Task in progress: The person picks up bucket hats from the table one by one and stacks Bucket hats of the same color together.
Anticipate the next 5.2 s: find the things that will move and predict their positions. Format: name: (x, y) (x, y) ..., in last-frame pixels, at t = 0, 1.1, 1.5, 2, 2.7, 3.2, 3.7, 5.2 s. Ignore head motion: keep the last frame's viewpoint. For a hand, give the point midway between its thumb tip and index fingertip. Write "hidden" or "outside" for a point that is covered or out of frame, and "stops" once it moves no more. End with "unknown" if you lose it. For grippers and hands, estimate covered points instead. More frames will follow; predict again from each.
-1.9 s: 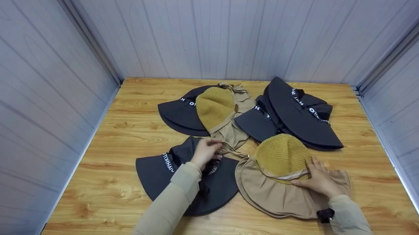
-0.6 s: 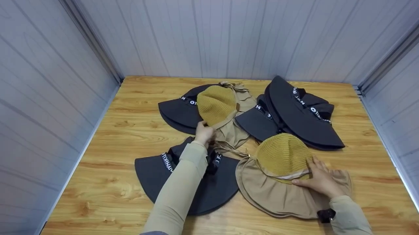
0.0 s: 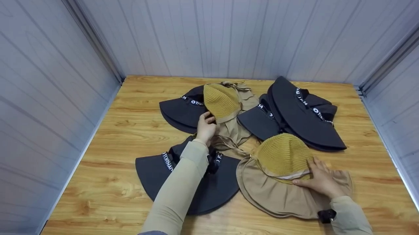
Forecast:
left hand: (211, 119) (220, 124) (218, 121) (217, 121) (216, 122) (210, 112) (226, 123) (220, 118)
right hand: (299, 168) (299, 169) (302, 160) (267, 135) (248, 134) (243, 133) (237, 134) (246, 149)

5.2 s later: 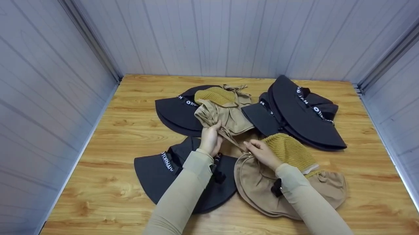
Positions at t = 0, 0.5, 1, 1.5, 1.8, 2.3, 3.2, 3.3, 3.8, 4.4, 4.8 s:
tan bucket hat with yellow knit crown: (223, 110) (223, 110) (221, 108) (217, 106) (214, 106) (212, 105) (207, 108) (206, 107) (204, 107) stops
left hand: (219, 115) (218, 111) (212, 107) (207, 104) (203, 102) (201, 102) (200, 103) (200, 102) (198, 102) (192, 101) (187, 101)
right hand: (244, 146) (248, 152) (242, 153) (244, 155) (239, 152) (244, 124) (235, 124) (233, 125) (222, 136) (235, 134) (243, 121)

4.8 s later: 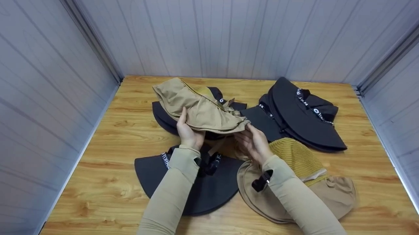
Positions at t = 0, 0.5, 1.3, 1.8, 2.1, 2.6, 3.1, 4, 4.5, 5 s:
tan bucket hat with yellow knit crown: (202, 108) (217, 112) (235, 117) (241, 120) (247, 126) (261, 142) (268, 151) (291, 163) (301, 175) (298, 180)
left hand: (188, 102) (197, 104) (205, 105) (205, 106) (196, 102) (206, 113) (227, 136) (243, 148) (251, 163) (251, 165)
right hand: (243, 122) (253, 114) (274, 116) (280, 123) (289, 123) (307, 124) (306, 136) (332, 151) unknown

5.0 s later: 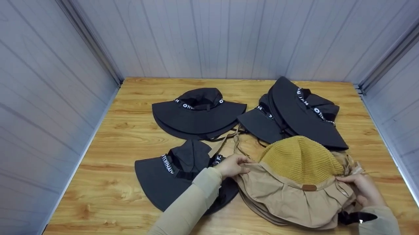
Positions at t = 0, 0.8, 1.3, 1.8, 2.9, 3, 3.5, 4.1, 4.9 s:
left hand: (251, 166) (250, 170) (251, 169) (252, 165) (258, 174) (258, 174) unknown

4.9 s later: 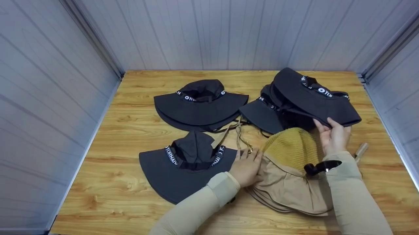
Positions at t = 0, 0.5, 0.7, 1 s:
black bucket hats with lettered band: (314, 100) (314, 92) (305, 91) (294, 94)
left hand: (261, 163) (267, 140) (261, 121) (251, 110)
right hand: (335, 114) (332, 107) (327, 108) (319, 110)

